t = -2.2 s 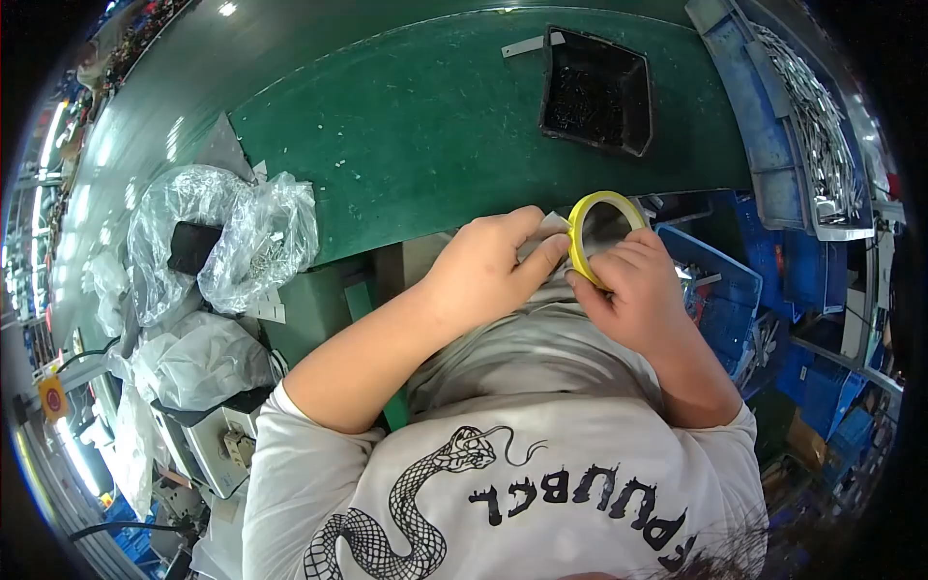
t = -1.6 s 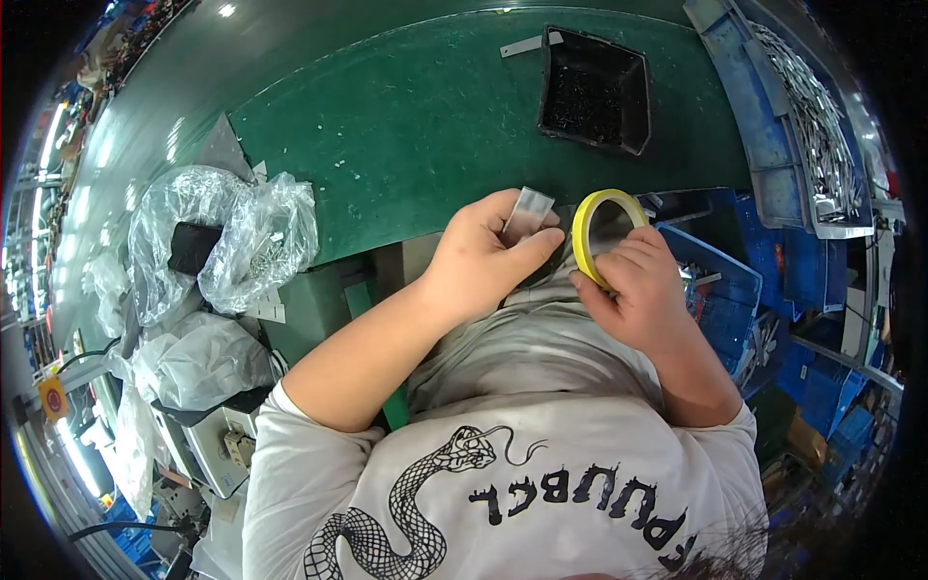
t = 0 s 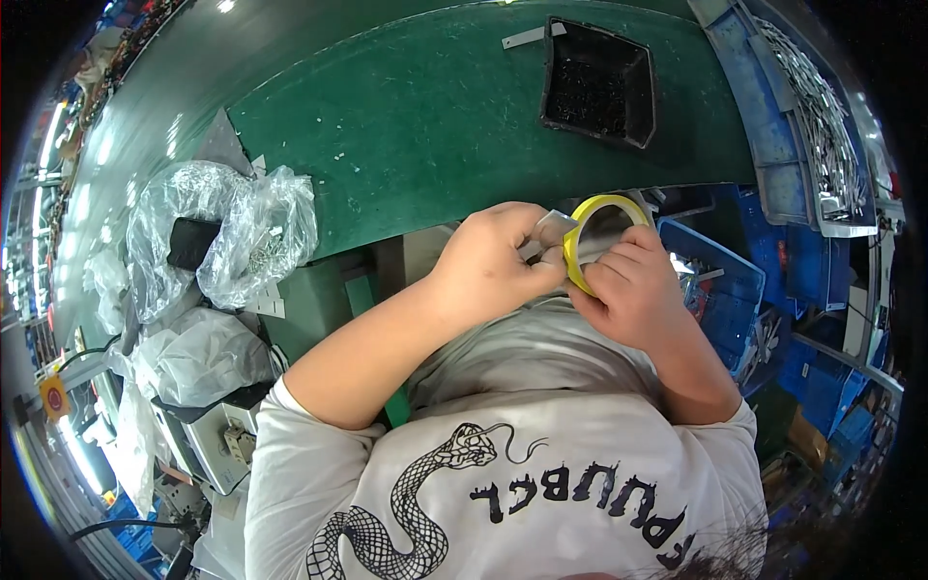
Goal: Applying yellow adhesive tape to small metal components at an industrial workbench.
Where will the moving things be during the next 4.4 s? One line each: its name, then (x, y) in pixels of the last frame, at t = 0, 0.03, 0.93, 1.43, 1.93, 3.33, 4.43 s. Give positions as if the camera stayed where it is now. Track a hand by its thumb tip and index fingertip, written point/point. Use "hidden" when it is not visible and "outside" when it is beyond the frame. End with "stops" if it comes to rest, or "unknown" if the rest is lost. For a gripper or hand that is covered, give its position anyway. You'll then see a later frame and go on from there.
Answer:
yellow tape roll: (606, 241) (606, 241) (617, 222) (609, 222) (613, 227) (594, 261) (606, 247)
left hand: (552, 252)/(557, 238) (551, 253)/(556, 238) (547, 267)/(547, 258) (570, 265)/(552, 235) (558, 252)/(553, 245) (563, 256)/(554, 257) (561, 238)/(556, 229)
right hand: (574, 287)/(593, 284) (573, 287)/(592, 285) (587, 267)/(601, 263) (579, 270)/(594, 262) (582, 269)/(598, 265) (582, 264)/(571, 239) (592, 242)/(593, 233)

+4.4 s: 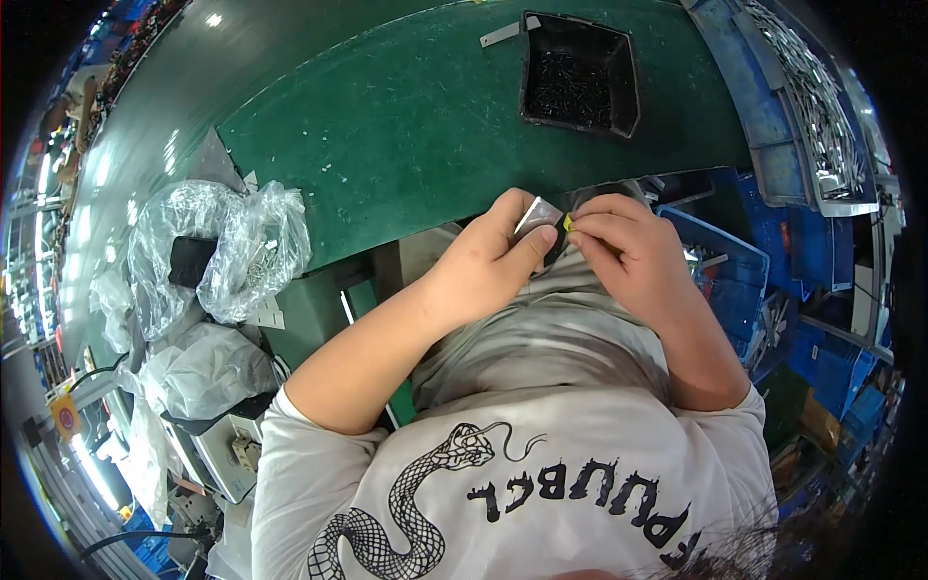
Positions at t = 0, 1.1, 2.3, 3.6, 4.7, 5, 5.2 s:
small flat metal strip: (535, 222) (544, 239) (531, 231) stops
left hand: (550, 235)/(545, 225) (555, 249)/(544, 239) (551, 237)/(536, 250) (557, 262)/(529, 258) (535, 223)/(534, 221) stops
right hand: (583, 236)/(583, 228) (583, 243)/(584, 233) (598, 265)/(582, 250) (598, 274)/(574, 245) (596, 258)/(568, 226) (596, 260)/(566, 225) unknown

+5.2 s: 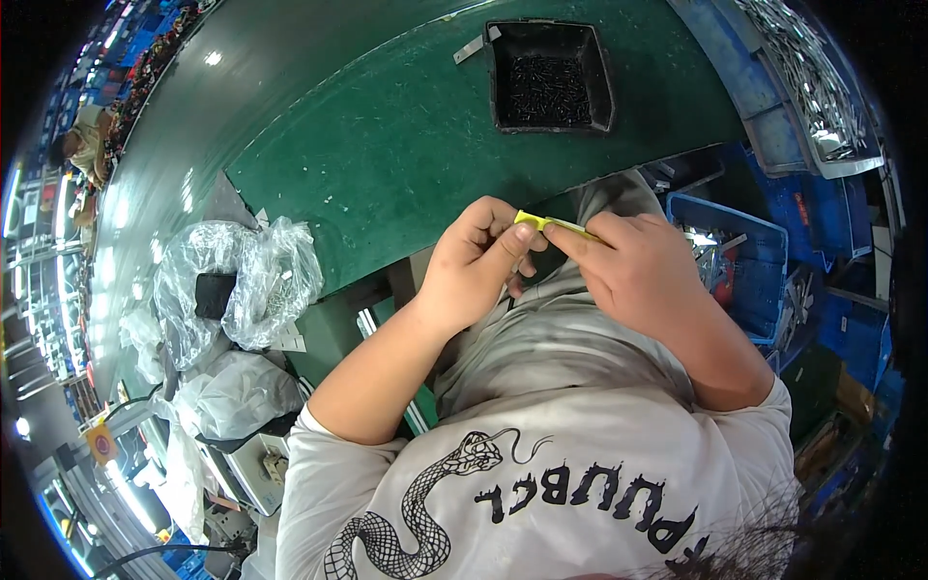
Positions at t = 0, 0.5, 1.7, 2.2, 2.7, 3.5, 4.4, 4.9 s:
yellow tape roll: (581, 232) (579, 235) (579, 222) (580, 222) (579, 223) (603, 124) (557, 58) (562, 56)
small flat metal strip: (519, 238) (512, 232) (511, 234) (515, 237) (503, 199) (481, 135) (465, 55) (467, 48)
left hand: (522, 227)/(522, 228) (529, 233)/(525, 228) (506, 221)/(515, 206) (509, 221)/(519, 210) unknown

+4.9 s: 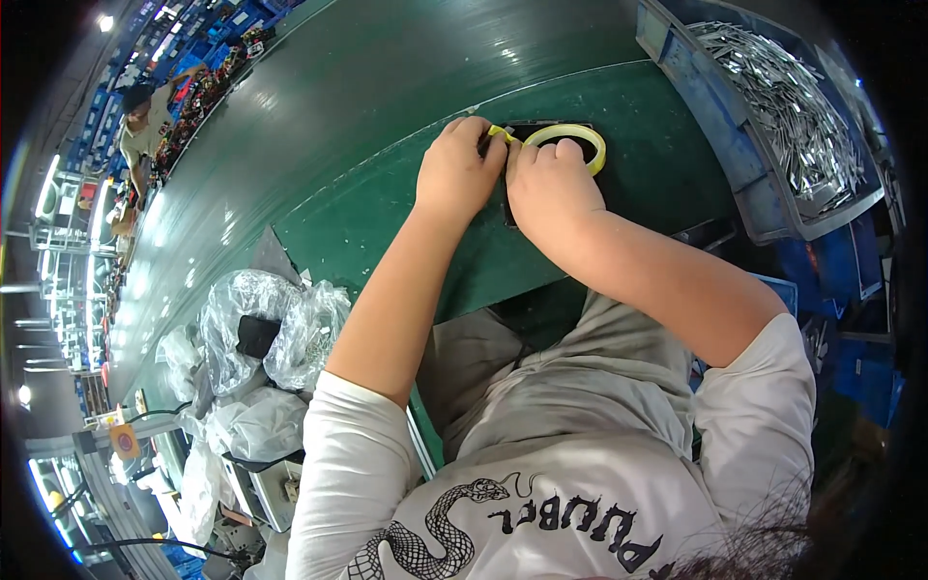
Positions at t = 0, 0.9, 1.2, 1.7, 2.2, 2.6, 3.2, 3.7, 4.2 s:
yellow tape roll: (566, 152) (558, 149) (558, 148) (656, 167) (658, 187) stops
small flat metal strip: (486, 145) (483, 134) (475, 131) (420, 291) (447, 293) (526, 339) (732, 330) hidden hidden
small black parts bin: (554, 168) (554, 168) (554, 168) (554, 168) (554, 168) (554, 168) (543, 165) (538, 183) (533, 208)
left hand: (500, 136)/(487, 134) (499, 127)/(484, 124) (490, 125)/(475, 124) (388, 223)/(398, 225) (412, 240)/(425, 226) (524, 319)/(540, 267) (487, 224)/(488, 195) (496, 243)/(495, 233) (492, 279)/(491, 263)
right hand: (532, 183)/(526, 155) (524, 186)/(523, 170) (522, 185)/(523, 167) (638, 208)/(617, 166) (624, 249)/(630, 202) (552, 354)/(548, 348) (740, 340)/(746, 334) (809, 280)/(817, 271) (772, 141)/(771, 135)

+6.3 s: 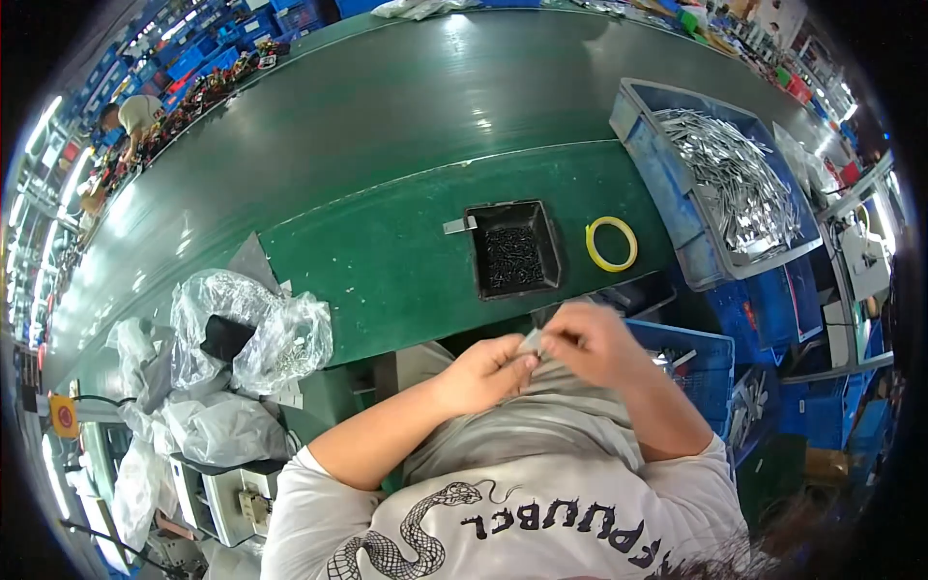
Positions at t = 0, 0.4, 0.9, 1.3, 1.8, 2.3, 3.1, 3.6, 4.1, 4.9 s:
yellow tape roll: (612, 244) (613, 239) (578, 316) (560, 335) (555, 335) (553, 337) (549, 345) (552, 339) (518, 342) (520, 338)
small flat metal strip: (528, 347) (506, 319) (515, 330) (517, 336) (520, 338) (521, 340) (515, 343) (513, 341) (486, 334) (502, 346)
left hand: (531, 365)/(540, 361) (514, 326)/(521, 324) (520, 338)/(527, 338) (522, 346)/(528, 347) (523, 349)/(529, 353) (526, 352)/(529, 355) (526, 353)/(526, 365) (519, 351)/(525, 351) (513, 335)/(503, 330) (527, 357)/(504, 359)
right hand: (548, 345)/(553, 340) (595, 252)/(604, 252) (591, 334)/(595, 329) (569, 358)/(572, 349) (565, 357)/(570, 349) (564, 360)/(567, 352) (558, 379)/(559, 364) (565, 372)/(568, 358) (531, 386)/(521, 376) (535, 375)/(511, 364)

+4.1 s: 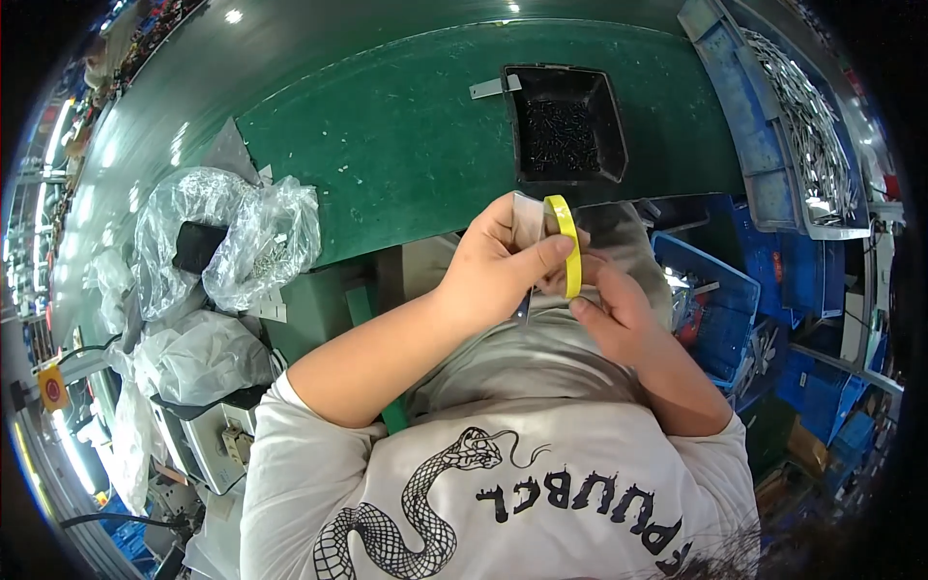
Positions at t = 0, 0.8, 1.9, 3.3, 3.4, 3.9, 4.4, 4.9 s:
yellow tape roll: (564, 246) (566, 240) (565, 246) (565, 250) (566, 249) (566, 246) (617, 246) (610, 251)
small flat metal strip: (526, 232) (545, 250) (543, 254) (539, 243) (540, 244) (533, 235) (539, 262) (560, 288)
left hand: (564, 238)/(550, 229) (576, 269)/(548, 268) (575, 268)/(553, 265) (569, 261)/(541, 255) (570, 262)/(541, 255) (568, 252)/(554, 244) (556, 257)/(551, 245) (553, 283)/(571, 260)
right hand: (574, 305)/(562, 289) (580, 291)/(550, 272) (585, 299)/(569, 308) (585, 299)/(556, 299) (587, 296)/(555, 295) (581, 299)/(567, 306) (597, 298)/(596, 272) (592, 304)/(586, 266)

